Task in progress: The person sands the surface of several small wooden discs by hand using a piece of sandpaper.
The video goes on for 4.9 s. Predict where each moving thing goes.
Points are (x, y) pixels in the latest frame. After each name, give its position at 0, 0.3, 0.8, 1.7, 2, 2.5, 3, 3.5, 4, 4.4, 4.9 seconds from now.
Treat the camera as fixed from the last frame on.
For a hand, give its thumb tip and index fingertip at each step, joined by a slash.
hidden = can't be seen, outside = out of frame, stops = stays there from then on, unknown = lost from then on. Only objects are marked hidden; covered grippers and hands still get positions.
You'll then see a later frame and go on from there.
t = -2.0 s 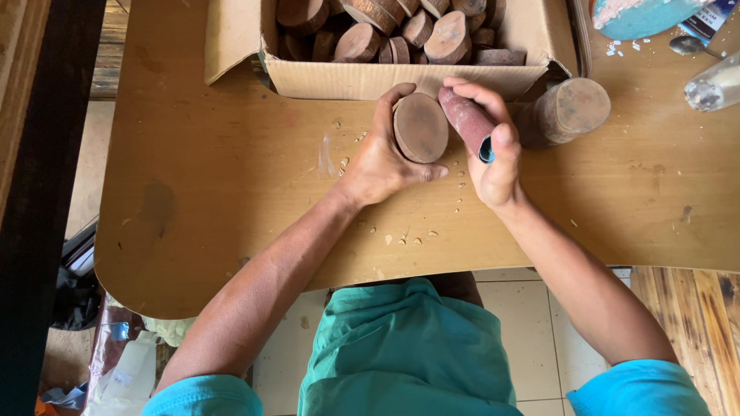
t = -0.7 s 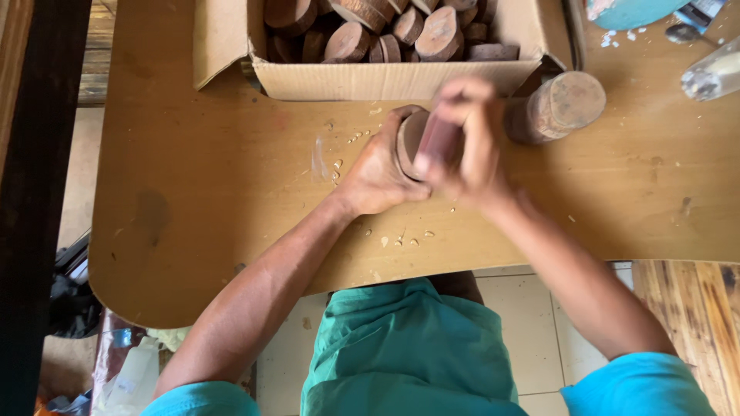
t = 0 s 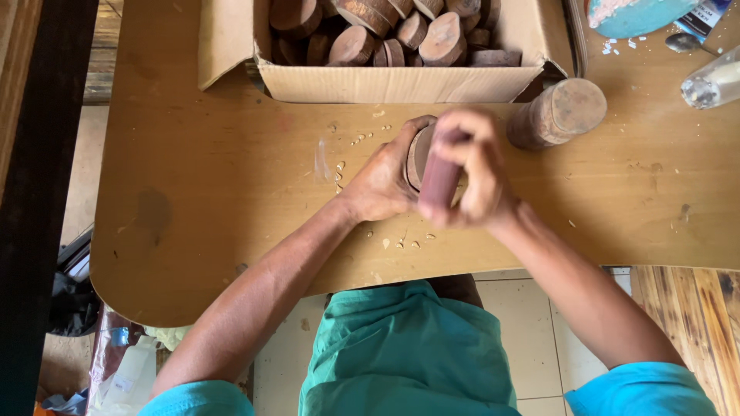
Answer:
maroon sandpaper roll: (442, 171) (439, 177) (432, 192) (433, 195) (458, 136) (463, 121) (448, 155) (433, 172) (414, 189) (444, 148) (436, 189)
left hand: (443, 211)/(442, 121) (442, 208)/(441, 123) (441, 208)/(441, 123) (440, 208)/(441, 120) (435, 205)/(439, 119) (425, 196)/(431, 119) (434, 201)/(436, 119) stops
right hand: (421, 213)/(437, 149) (412, 199)/(440, 147) (405, 217)/(430, 160) (408, 227)/(429, 168) (423, 175)/(448, 121) (435, 142)/(465, 104) (420, 177)/(448, 131) (398, 191)/(428, 142) (387, 212)/(411, 154) (415, 170)/(443, 123) (409, 214)/(434, 158)

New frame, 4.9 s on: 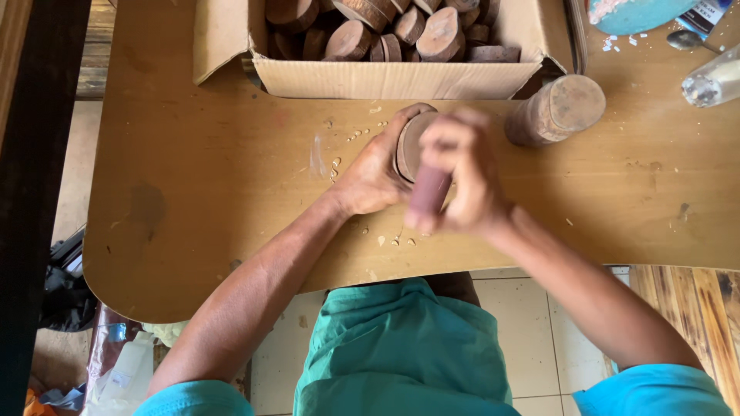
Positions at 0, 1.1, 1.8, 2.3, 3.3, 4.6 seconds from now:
round wooden disc: (421, 147) (419, 138) (422, 141) (411, 145) (418, 142) (471, 113)
maroon sandpaper roll: (432, 183) (447, 146) (446, 162) (412, 178) (430, 173) (456, 214)
left hand: (435, 199)/(433, 109) (434, 194)/(431, 104) (431, 192)/(431, 103) (432, 194)/(429, 103) (430, 189)/(431, 106) (480, 161)/(471, 66)
right hand: (405, 208)/(431, 151) (420, 196)/(437, 135) (414, 189)/(441, 130) (384, 210)/(404, 145) (400, 218)/(424, 154) (429, 251)/(447, 199)

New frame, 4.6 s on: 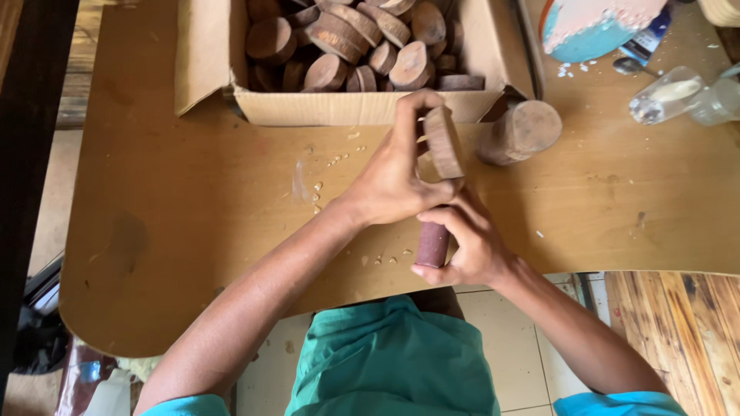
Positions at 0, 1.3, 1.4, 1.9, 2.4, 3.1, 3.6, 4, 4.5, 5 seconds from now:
round wooden disc: (442, 143) (471, 77) (473, 73) (556, 109) stops
maroon sandpaper roll: (435, 235) (377, 216) (376, 216) (383, 202) (383, 180) (425, 136) (424, 137) (425, 138) (433, 140) (437, 159)
round wooden disc: hidden hidden hidden hidden hidden hidden hidden (326, 10) (396, 93) (396, 137)
left hand: (453, 186)/(440, 102) (493, 108)/(445, 50) (494, 105)/(442, 46) (468, 40)/(435, 29) (313, 39)/outside (339, 54)/(329, 26) (339, 46)/(335, 21) (343, 23)/(343, 3) (383, 53)/(395, 61) (403, 177)/(384, 93)
right hand: (412, 271)/(426, 221) (355, 249)/(351, 196) (354, 249)/(350, 195) (365, 237)/(364, 186) (366, 221)/(366, 166) (398, 171)/(413, 122) (397, 171)/(411, 121) (400, 177)/(410, 127) (419, 179)/(425, 116) (426, 192)/(435, 143)

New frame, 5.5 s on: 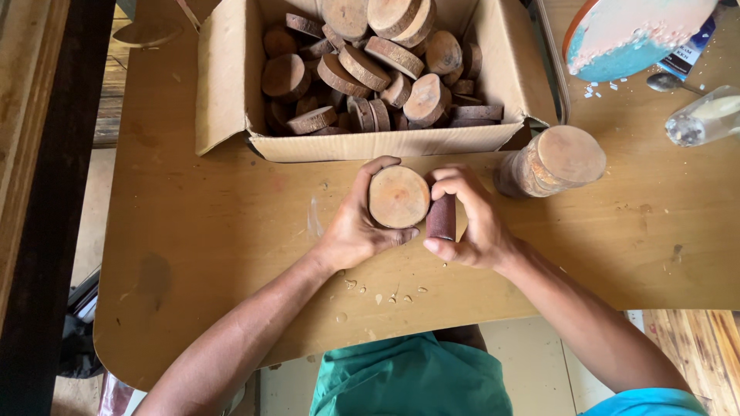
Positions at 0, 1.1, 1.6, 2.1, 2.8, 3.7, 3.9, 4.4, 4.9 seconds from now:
maroon sandpaper roll: (441, 210) (416, 226) (428, 208) (434, 198) (408, 222) (414, 215) (431, 177) (417, 210) (414, 222)
round wooden disc: (399, 198) (411, 212) stops
left hand: (415, 238)/(395, 161) (411, 257)/(410, 180) (411, 246)/(414, 169) (404, 239)/(405, 163) (412, 249)/(407, 174) (411, 253)/(416, 176) (416, 246)/(413, 175) (409, 247)/(411, 175) (410, 248)/(411, 172)
right hand: (428, 243)/(437, 197) (387, 256)/(415, 204) (414, 264)/(414, 180) (410, 251)/(480, 172) (393, 267)/(423, 198) (395, 260)/(428, 191) (406, 230)/(445, 163) (405, 267)/(427, 193) (398, 267)/(419, 201)

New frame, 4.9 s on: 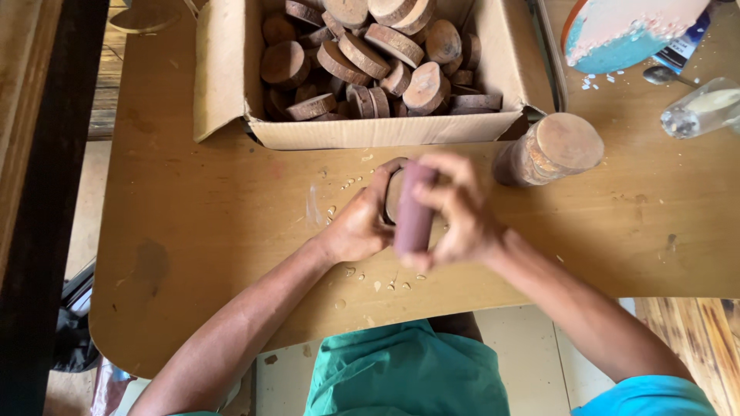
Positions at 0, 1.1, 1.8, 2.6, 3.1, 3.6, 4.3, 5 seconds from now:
maroon sandpaper roll: (415, 208) (412, 213) (426, 153) (435, 140) (418, 172) (416, 181) (437, 148) (438, 169)
right hand: (400, 253)/(420, 188) (407, 278)/(409, 205) (396, 188)/(445, 135) (398, 184)/(450, 132) (390, 203)/(441, 148) (386, 224)/(431, 162) (403, 192)/(454, 136) (410, 215)/(454, 155)

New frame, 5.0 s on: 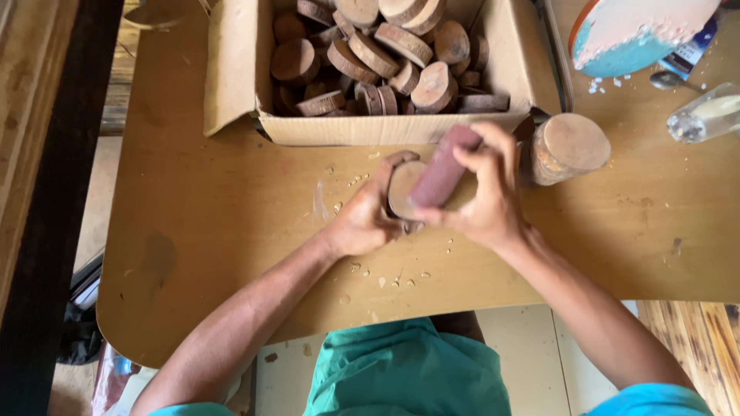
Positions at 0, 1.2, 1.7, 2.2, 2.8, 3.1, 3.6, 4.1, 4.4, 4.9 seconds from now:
maroon sandpaper roll: (444, 169) (424, 175) (423, 177) (428, 178) (453, 148) (428, 197) (426, 203) (436, 170) (430, 170) (424, 226)
left hand: (411, 233)/(418, 159) (420, 229)/(418, 154) (412, 229)/(417, 152) (409, 230)/(415, 156) (415, 225)/(411, 153) (407, 229)/(413, 151) (403, 229)/(414, 151) (422, 236)/(413, 162) (419, 239)/(414, 162) (424, 251)/(419, 170)
right hand: (415, 214)/(459, 154) (396, 206)/(445, 154) (395, 218)/(438, 159) (402, 226)/(442, 160) (417, 190)/(464, 137) (404, 245)/(432, 179) (409, 265)/(409, 193) (421, 216)/(422, 143) (421, 211)/(422, 140) (412, 268)/(414, 196)

